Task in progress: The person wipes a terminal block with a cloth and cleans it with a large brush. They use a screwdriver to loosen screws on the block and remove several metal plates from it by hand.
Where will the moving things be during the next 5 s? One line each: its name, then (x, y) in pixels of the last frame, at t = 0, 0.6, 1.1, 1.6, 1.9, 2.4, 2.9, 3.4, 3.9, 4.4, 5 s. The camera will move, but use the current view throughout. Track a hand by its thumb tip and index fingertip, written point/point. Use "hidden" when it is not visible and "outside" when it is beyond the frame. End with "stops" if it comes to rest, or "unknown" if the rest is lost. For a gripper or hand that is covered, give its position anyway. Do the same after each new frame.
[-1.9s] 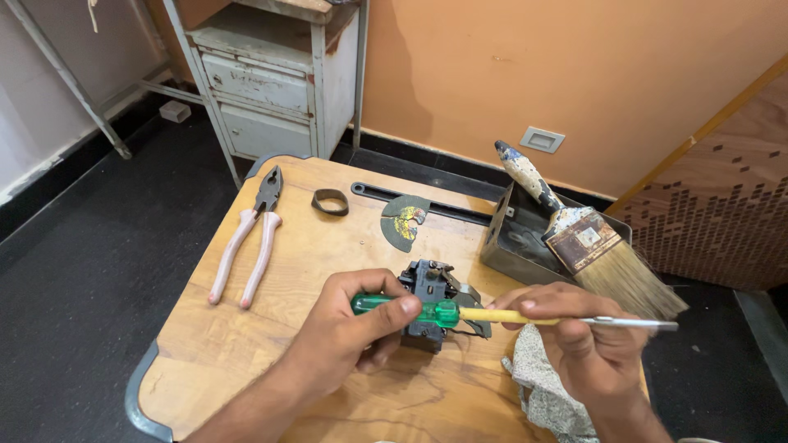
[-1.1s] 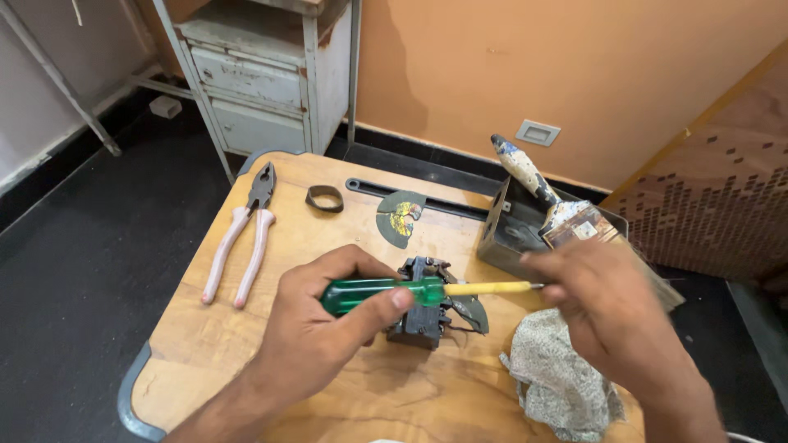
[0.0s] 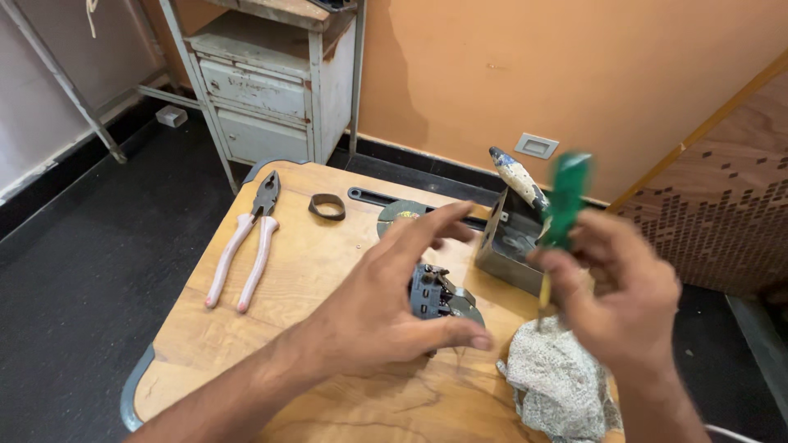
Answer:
green-handled screwdriver: (554, 244) (531, 186) (525, 209) (507, 235) (500, 243) (495, 254) (488, 270) (480, 270) (481, 286) (461, 274) (470, 271)
black terminal block: (430, 302) (417, 305) (417, 307) (417, 306) (416, 305) (415, 307) (415, 306) (413, 308) (410, 316) stops
left hand: (484, 350)/(467, 214) (430, 351)/(417, 257) (425, 365)/(418, 259) (422, 352)/(416, 257) (421, 352)/(419, 258) (421, 354)/(418, 258) (420, 351)/(418, 258) (420, 356)/(417, 258) (434, 351)/(434, 290) (428, 322)/(439, 312) (436, 327)/(439, 309)
right hand: (551, 253)/(567, 216) (530, 182)/(541, 158) (519, 212)/(531, 180) (496, 245)/(512, 188) (490, 257)/(503, 204) (481, 264)/(502, 211) (462, 302)/(462, 274) (456, 314)/(437, 269) (439, 328)/(472, 302) (450, 311)/(446, 281) (441, 306)/(456, 267)

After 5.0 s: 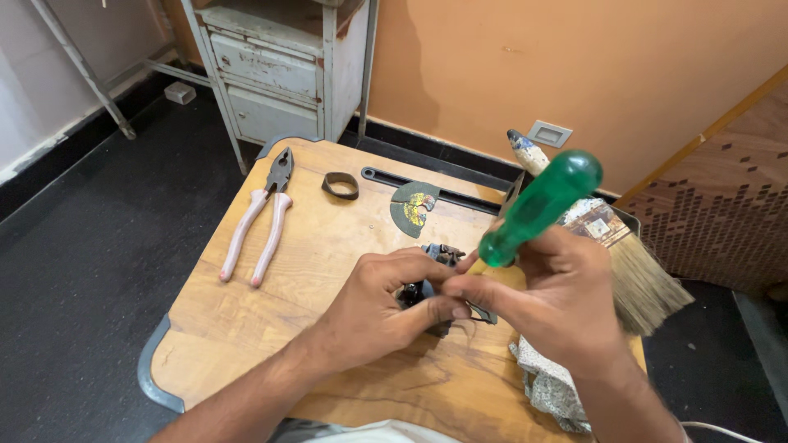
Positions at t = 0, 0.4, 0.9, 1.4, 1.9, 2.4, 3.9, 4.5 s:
green-handled screwdriver: (492, 252) (484, 253) (465, 241) (484, 245) (490, 249) (488, 247) (480, 257) (491, 248)
black terminal block: (427, 292) (428, 292) (436, 305) (440, 302) (443, 304) (444, 302) (443, 309) (432, 302)
left hand: (455, 307)/(458, 289) (456, 306)/(458, 289) (452, 290)/(471, 279) (454, 291)/(469, 286) (459, 294)/(468, 290) (457, 293)/(472, 274) (457, 299)/(473, 283) (457, 302)/(466, 284)
right hand: (461, 285)/(478, 248) (465, 287)/(475, 252) (456, 281)/(446, 251) (473, 277)/(457, 239) (464, 286)/(450, 266) (468, 283)/(458, 260) (471, 284)/(458, 249) (465, 277)/(465, 241)

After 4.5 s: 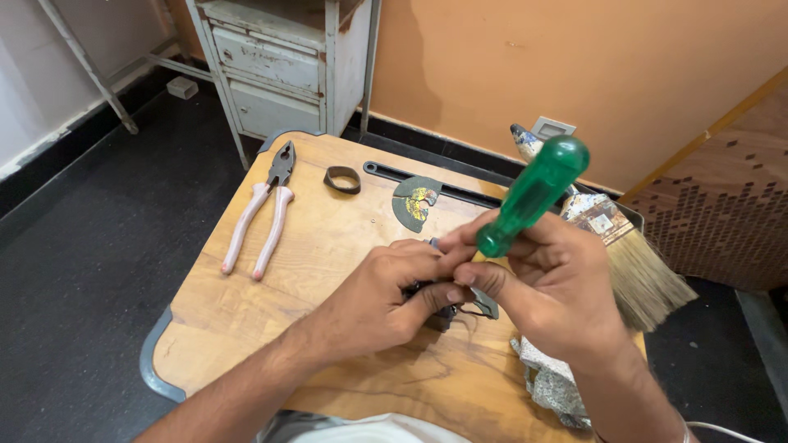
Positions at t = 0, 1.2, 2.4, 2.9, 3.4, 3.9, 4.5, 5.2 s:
green-handled screwdriver: (492, 241) (527, 218) (521, 256) (504, 275) (508, 251) (526, 233) (561, 172) (516, 165)
black terminal block: (433, 295) (440, 283) stops
left hand: (459, 295)/(467, 278) (429, 338)/(425, 214) (426, 335)/(435, 224) (436, 331)/(435, 264) (435, 329)/(432, 268) (437, 329)/(429, 271) (440, 326)/(429, 271) (441, 321)/(428, 266)
right hand: (466, 271)/(467, 234) (511, 235)/(543, 163) (530, 263)/(650, 136) (528, 276)/(577, 191) (504, 247)/(588, 154) (542, 200)/(627, 125) (581, 142)/(674, 86) (524, 144)/(591, 57)

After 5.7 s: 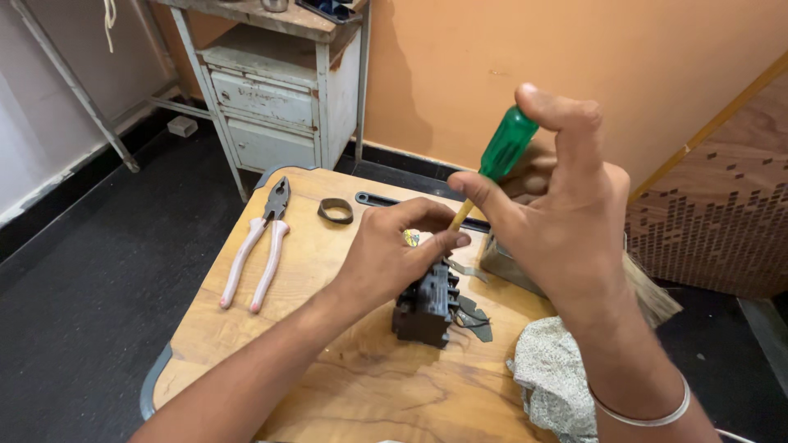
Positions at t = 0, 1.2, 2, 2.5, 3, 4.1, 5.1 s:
green-handled screwdriver: (483, 180) (481, 187) (474, 193) (479, 203) (481, 200) (497, 188) (490, 191)
left hand: (464, 243)/(456, 222) (460, 240)/(462, 227) (455, 242)/(467, 234) (458, 239)/(469, 235) (457, 239)/(469, 234) (464, 245)/(469, 230) (437, 351)/(432, 258)
right hand: (452, 178)/(528, 101) (477, 151)/(546, 94) (468, 180)/(515, 84) (488, 182)/(527, 108) (471, 180)/(519, 98) (464, 180)/(545, 93) (475, 167)/(541, 69)

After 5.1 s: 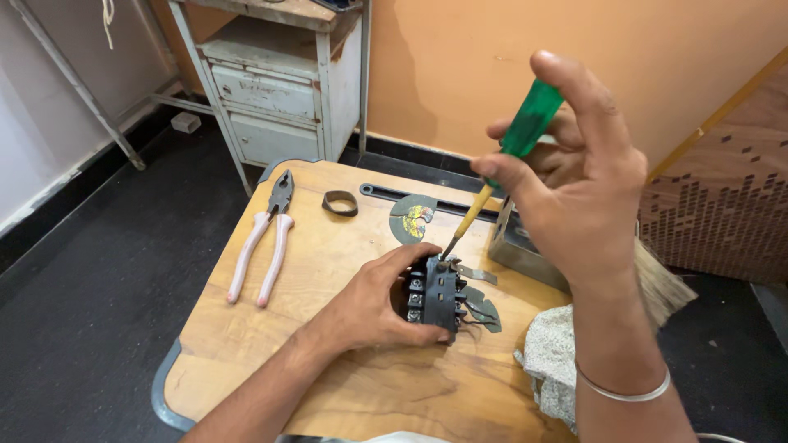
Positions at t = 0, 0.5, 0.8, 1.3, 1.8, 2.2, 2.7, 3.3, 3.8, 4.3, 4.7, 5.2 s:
green-handled screwdriver: (494, 180) (494, 178) (516, 185) (497, 182) (485, 172) (483, 164) (487, 177) (484, 168) (484, 173) (477, 159) (483, 166) (498, 168)
right hand: (478, 156)/(543, 52) (504, 154)/(551, 62) (492, 144)/(568, 90) (491, 142)/(548, 68) (500, 99)/(515, 50) (496, 89)/(518, 55) (474, 110)/(529, 63) (479, 98)/(507, 52) (497, 99)/(517, 40) (485, 93)/(463, 41) (470, 106)/(526, 58) (522, 89)/(519, 62)

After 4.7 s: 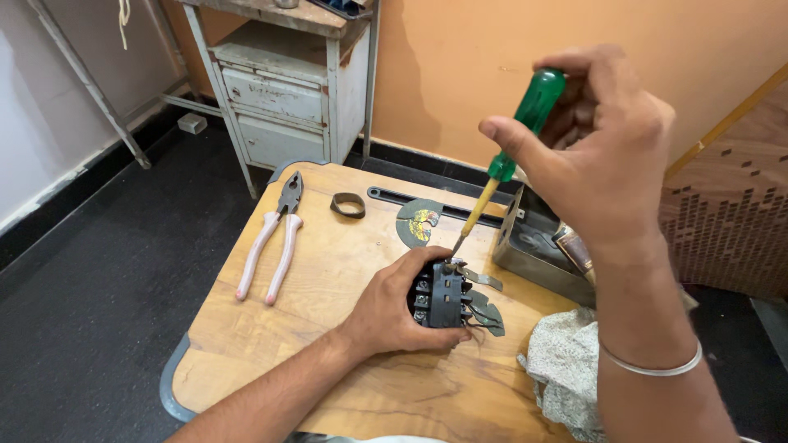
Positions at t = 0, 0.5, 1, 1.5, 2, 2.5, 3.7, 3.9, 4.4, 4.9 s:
green-handled screwdriver: (499, 171) (513, 174) (570, 168) (529, 296) (544, 326) (548, 331) (564, 336) (552, 336) (534, 339) (547, 343)
black terminal block: (441, 295) (441, 297) (441, 300) (457, 303) (460, 307) (460, 304) (463, 331) (465, 336) (469, 354) (472, 347)
left hand: (463, 339)/(447, 254) (462, 341)/(447, 254) (451, 348)/(443, 259) (468, 336)/(441, 257) (469, 335)/(456, 304) (463, 335)/(472, 335) (463, 362)/(471, 373) (460, 373)/(471, 381) (462, 388)/(475, 392) (463, 381)/(483, 386)
right hand: (488, 114)/(543, 70) (538, 100)/(536, 75) (630, 80)/(611, 64) (469, 331)/(487, 258) (482, 345)/(503, 285) (503, 339)/(514, 300) (509, 385)/(513, 312) (503, 386)/(497, 289) (499, 410)/(467, 284) (495, 402)/(514, 301)

